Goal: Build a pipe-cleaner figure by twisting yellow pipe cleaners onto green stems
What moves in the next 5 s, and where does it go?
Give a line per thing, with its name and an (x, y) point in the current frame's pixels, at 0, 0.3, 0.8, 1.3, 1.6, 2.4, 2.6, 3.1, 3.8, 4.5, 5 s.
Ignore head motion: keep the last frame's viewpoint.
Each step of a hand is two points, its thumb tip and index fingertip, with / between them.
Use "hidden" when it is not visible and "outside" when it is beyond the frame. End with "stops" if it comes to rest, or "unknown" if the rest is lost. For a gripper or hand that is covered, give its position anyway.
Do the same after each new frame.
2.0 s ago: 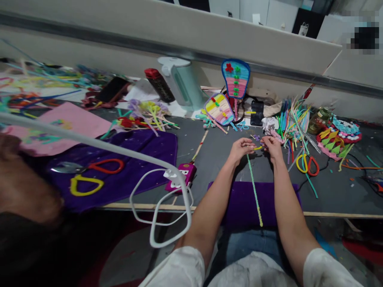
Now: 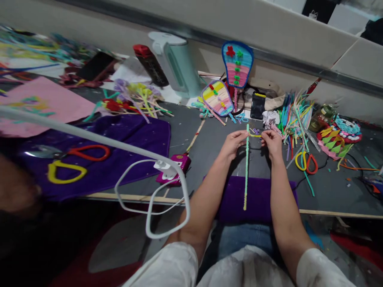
long green pipe-cleaner stem with yellow tip: (247, 167) (247, 166) (241, 158) (252, 138) (256, 136) (251, 136) (254, 140) (255, 154) (261, 152) (261, 153) (262, 150)
short yellow pipe cleaner: (254, 136) (253, 137) (245, 131) (249, 136) (252, 135) (249, 138) (252, 141) (256, 155) (257, 153) (258, 156) (258, 152)
short yellow pipe cleaner: hidden hidden hidden hidden hidden (277, 132) (284, 133) (287, 126) (287, 127) (287, 129) (290, 131)
left hand: (249, 134)/(248, 135) (250, 133)/(249, 136) (238, 125)/(239, 127) (247, 130)/(244, 128) (255, 136)/(252, 132) (252, 140)/(248, 133) (255, 145)/(252, 137) (257, 156)/(257, 148) (260, 156)/(260, 147) (262, 157)/(261, 150) (259, 156)/(260, 150)
right hand: (262, 133)/(263, 134) (258, 133)/(259, 134) (237, 151)/(240, 153) (252, 133)/(254, 135) (256, 132)/(257, 135) (284, 127)/(283, 127) (296, 127)/(289, 128) (291, 130)/(289, 130) (292, 131)/(290, 129) (289, 129)/(289, 133) (292, 129)/(291, 133)

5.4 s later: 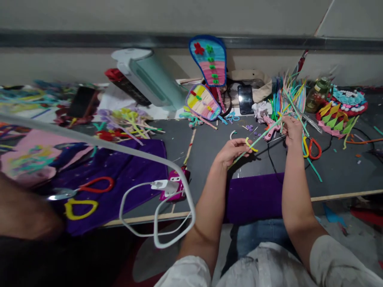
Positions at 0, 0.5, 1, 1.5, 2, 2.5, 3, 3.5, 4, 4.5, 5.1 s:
long green pipe-cleaner stem with yellow tip: (256, 142) (250, 143) (254, 154) (260, 162) (260, 160) (260, 160) (256, 158) stops
short yellow pipe cleaner: (251, 147) (247, 147) (255, 153) (259, 163) (260, 162) (260, 163) (257, 159) (254, 157) stops
short yellow pipe cleaner: (281, 116) (275, 116) (276, 120) (269, 122) stops
left hand: (251, 150)/(251, 143) (248, 147)/(246, 144) (255, 155)/(255, 146) (260, 166)/(261, 155) (260, 164)/(261, 156) (259, 164)/(260, 156) (257, 160)/(257, 153) (254, 162)/(254, 153) (254, 158)/(251, 153) (255, 159)/(253, 154) (258, 165)/(257, 151)
right hand: (282, 115)/(283, 119) (277, 115)/(279, 120) (277, 119)/(280, 122) (271, 123)/(274, 125) (271, 119)/(274, 123) (270, 119)/(275, 124) (272, 119)/(278, 124) (271, 120)/(277, 125) (272, 120)/(276, 125) stops

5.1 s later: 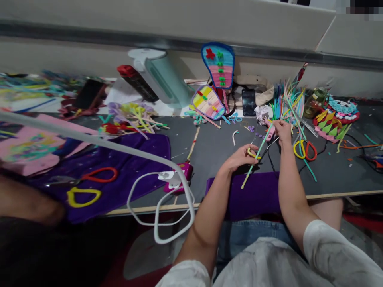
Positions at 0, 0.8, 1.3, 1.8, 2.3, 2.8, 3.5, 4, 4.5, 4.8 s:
long green pipe-cleaner stem with yellow tip: (257, 155) (254, 152) (251, 151) (252, 152) (253, 151) (257, 158) (252, 155) (252, 159) (258, 166) (257, 166)
short yellow pipe cleaner: (254, 155) (253, 153) (251, 152) (251, 152) (251, 152) (256, 159) (251, 160) (251, 164) (258, 170) (256, 169)
short yellow pipe cleaner: (271, 122) (272, 121) (272, 122) (271, 122) (272, 123) (275, 129) (259, 121) (257, 122) (259, 128) (256, 128)
left hand: (258, 163)/(258, 150) (255, 156)/(257, 150) (253, 153)/(253, 148) (254, 152)/(254, 149) (254, 152)/(254, 148) (259, 159)/(258, 156) (252, 162)/(250, 157) (254, 167)/(249, 161) (259, 173)/(258, 163) (259, 172)/(256, 159)
right hand: (273, 121)/(275, 125) (274, 120)/(276, 124) (274, 123)/(277, 127) (275, 122)/(276, 127) (275, 122)/(277, 126) (276, 128)/(278, 132) (261, 120)/(263, 123) (259, 122)/(260, 125) (261, 127)/(263, 130) (258, 128)/(260, 130)

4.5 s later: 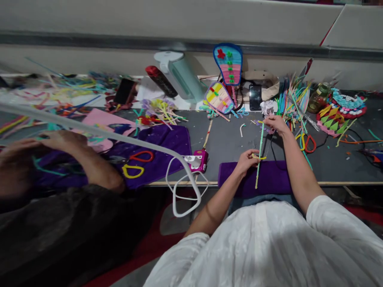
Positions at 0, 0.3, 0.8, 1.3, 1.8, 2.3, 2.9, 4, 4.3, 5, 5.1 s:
long green pipe-cleaner stem with yellow tip: (260, 155) (259, 155) (258, 154) (257, 153) (257, 149) (256, 148) (254, 147) (257, 148) (257, 150) stops
short yellow pipe cleaner: (259, 158) (257, 157) (257, 157) (257, 156) (255, 151) (255, 152) (254, 150) (256, 150) (257, 151) stops
short yellow pipe cleaner: (262, 122) (259, 122) (257, 120) (256, 120) (257, 117) (257, 117) (254, 115) (253, 117) stops
left hand: (260, 161)/(260, 153) (260, 160)/(259, 149) (259, 159)/(257, 151) (259, 158)/(257, 151) (256, 152)/(255, 147) (257, 154)/(254, 149) (256, 153)/(253, 148) (258, 152)/(254, 145) (259, 153)/(254, 142) (252, 143)/(252, 141) (250, 142)/(252, 142)
right hand: (263, 121)/(265, 124) (261, 121)/(263, 123) (259, 120)/(261, 123) (258, 119)/(260, 122) (258, 115)/(263, 119) (258, 115)/(261, 119) (256, 114)/(259, 117) (256, 116)/(258, 119) stops

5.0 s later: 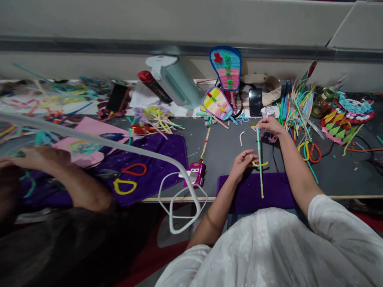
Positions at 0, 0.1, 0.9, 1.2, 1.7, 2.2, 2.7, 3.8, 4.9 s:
long green pipe-cleaner stem with yellow tip: (260, 163) (260, 163) (255, 169) (253, 171) (252, 170) (248, 167) (253, 160) (250, 143) (251, 130)
short yellow pipe cleaner: (260, 165) (260, 165) (255, 169) (254, 171) (253, 169) (251, 162) (253, 160) (249, 143) (256, 133)
short yellow pipe cleaner: (254, 128) (254, 128) (244, 135) (240, 133) (239, 134) (232, 134) (233, 133) (221, 130) (220, 127)
left hand: (254, 155)/(254, 152) (252, 154)/(254, 153) (246, 134)/(244, 136) (243, 138)/(241, 140) (236, 139)/(236, 140) (228, 136)/(228, 136) (232, 134)/(232, 135) (219, 131)/(218, 132) (219, 128)/(219, 130)
right hand: (257, 126)/(258, 129) (257, 127)/(258, 129) (245, 134)/(247, 136) (241, 138)/(244, 140) (244, 127)/(246, 129) (243, 130)/(243, 131) (248, 118)/(250, 118) (250, 135)/(249, 134) (258, 130)/(260, 130)

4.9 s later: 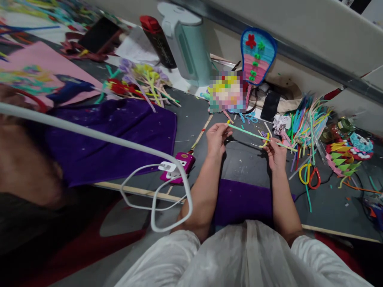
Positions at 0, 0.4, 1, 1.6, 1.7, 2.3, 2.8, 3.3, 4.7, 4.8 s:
long green pipe-cleaner stem with yellow tip: (262, 138) (265, 138) (265, 139) (264, 139) (264, 139) (265, 140) (264, 140) (264, 140) (262, 146) (263, 149)
short yellow pipe cleaner: (266, 143) (270, 142) (270, 142) (269, 143) (269, 143) (268, 143) (267, 143) (266, 144) (264, 150) (263, 152)
right hand: (270, 140)/(271, 140) (273, 141)/(275, 140) (273, 141)/(275, 140) (272, 142)/(273, 141) (272, 142)/(273, 141) (272, 142)/(273, 141) (271, 142)/(272, 141) (270, 143)/(271, 142) (268, 151)/(268, 148) (266, 154)/(267, 150)

